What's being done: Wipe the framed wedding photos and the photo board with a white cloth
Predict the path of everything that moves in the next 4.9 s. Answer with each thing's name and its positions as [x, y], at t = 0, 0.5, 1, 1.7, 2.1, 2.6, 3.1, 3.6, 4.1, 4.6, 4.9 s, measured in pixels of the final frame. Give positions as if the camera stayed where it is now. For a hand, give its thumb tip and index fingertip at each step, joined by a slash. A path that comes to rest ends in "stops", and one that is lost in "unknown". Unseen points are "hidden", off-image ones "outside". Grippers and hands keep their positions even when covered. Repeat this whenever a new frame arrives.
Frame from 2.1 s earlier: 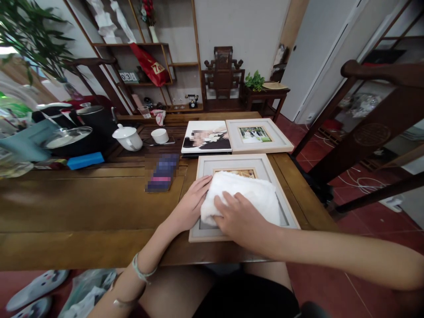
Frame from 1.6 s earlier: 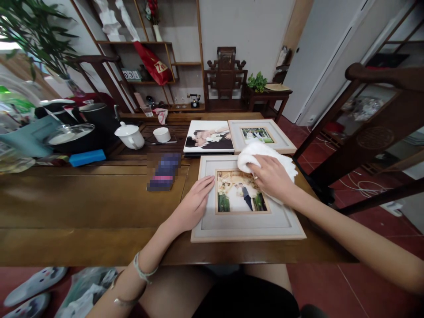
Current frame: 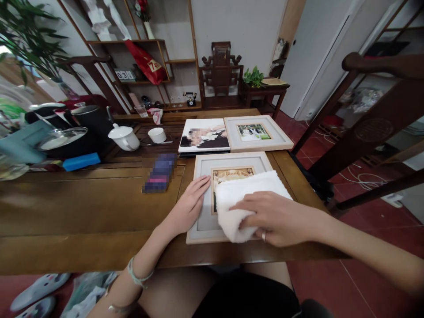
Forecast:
white cloth: [250, 201] [255, 151] [252, 202] [245, 162] [251, 215] [254, 175] [254, 195] [247, 155] [250, 215] [248, 155] [243, 193]
right hand: [255, 223]/[240, 227] [250, 163]/[240, 156] [257, 225]/[234, 227] [244, 180]/[229, 175] [257, 243]/[232, 239] [254, 194]/[239, 189] [252, 218]/[234, 214] [244, 171]/[227, 166] [249, 249]/[227, 244] [241, 172]/[226, 164] [234, 216]/[222, 213]

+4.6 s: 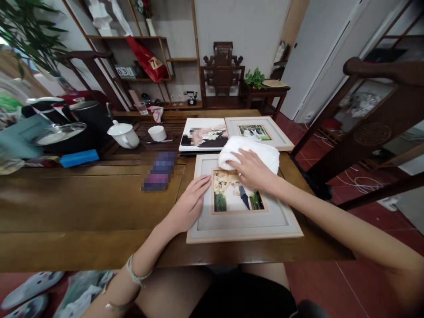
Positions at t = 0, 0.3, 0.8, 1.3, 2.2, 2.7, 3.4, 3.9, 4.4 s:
white cloth: [249, 155] [244, 193] [245, 182] [238, 223] [225, 154] [245, 155] [251, 217] [257, 151] [249, 209]
right hand: [242, 173]/[227, 164] [235, 217]/[222, 213] [231, 204]/[222, 197] [211, 257]/[213, 247] [221, 168]/[207, 164] [236, 172]/[228, 172] [255, 244]/[239, 246] [252, 164]/[240, 159] [258, 231]/[234, 235]

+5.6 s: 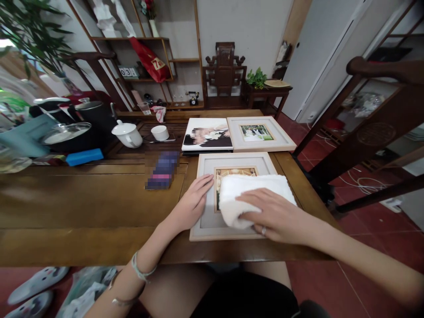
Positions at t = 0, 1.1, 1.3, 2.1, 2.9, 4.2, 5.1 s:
white cloth: [255, 198] [248, 231] [255, 199] [250, 200] [245, 163] [252, 161] [268, 163]
right hand: [256, 221]/[240, 217] [237, 261]/[234, 260] [249, 212]/[237, 207] [252, 219]/[236, 222] [240, 177]/[227, 174] [244, 167]/[233, 163] [271, 171]/[258, 174]

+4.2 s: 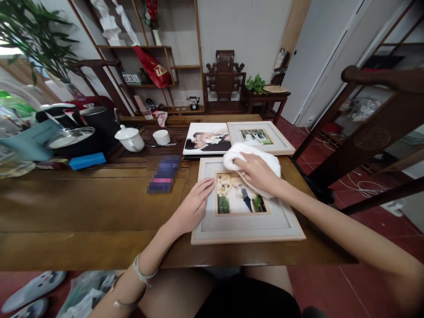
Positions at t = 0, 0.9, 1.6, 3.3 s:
white cloth: [252, 164] [268, 167] [235, 206] [295, 209]
left hand: [206, 196]/[220, 183] [207, 197]/[220, 184] [198, 191]/[198, 184] [201, 184]/[192, 172]
right hand: [244, 170]/[233, 167] [271, 174]/[258, 177] [236, 228]/[218, 231] [325, 230]/[301, 227]

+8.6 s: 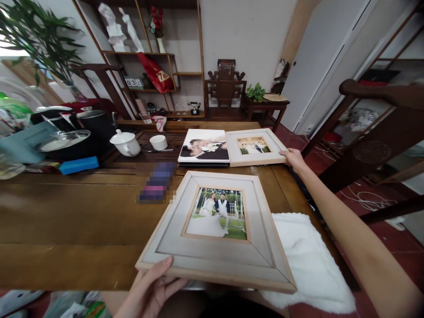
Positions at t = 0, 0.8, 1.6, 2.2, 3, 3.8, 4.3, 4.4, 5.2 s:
white cloth: [307, 261] [307, 261] [306, 223] [279, 209] [278, 207] [269, 186] [264, 179] [262, 178] [262, 184]
framed wedding photo in green garden: [217, 214] [216, 209] [236, 212] stops
left hand: [176, 259]/[166, 237] [173, 252]/[171, 233] [198, 257]/[195, 237] [184, 236]/[178, 215] [201, 213]/[210, 196] [199, 210]/[206, 195] [200, 213]/[206, 192] [200, 212]/[205, 191] [199, 208]/[212, 191]
right hand: [281, 146]/[281, 146] [280, 292]/[272, 275] [322, 253]/[322, 260] [297, 232]/[279, 231] [288, 221]/[281, 225] [271, 198]/[262, 198] [262, 190]/[254, 186] [259, 189]/[253, 185] [260, 198]/[248, 194]

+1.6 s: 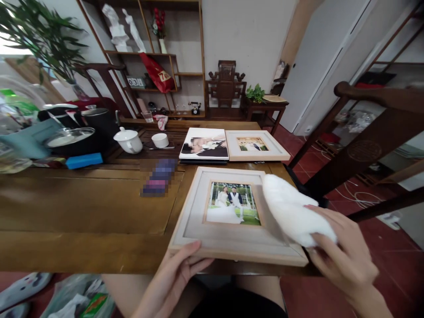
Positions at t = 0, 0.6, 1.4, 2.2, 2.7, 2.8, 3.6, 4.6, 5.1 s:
white cloth: [296, 210] [273, 200] [271, 198] [264, 179] [259, 174] [258, 172] [258, 178] [266, 159] [258, 187]
left hand: [198, 243]/[195, 226] [185, 223]/[179, 205] [201, 205]/[209, 189] [198, 202]/[206, 188] [200, 205]/[205, 185] [200, 204]/[205, 185] [199, 201]/[211, 185] [202, 199]/[214, 185] [203, 199]/[209, 183]
right hand: [311, 239]/[310, 244] [289, 223]/[273, 222] [281, 212]/[274, 215] [267, 191]/[258, 191] [258, 184]/[251, 181] [256, 184]/[250, 180] [256, 192]/[245, 188] [263, 173]/[257, 174] [251, 205]/[241, 199]

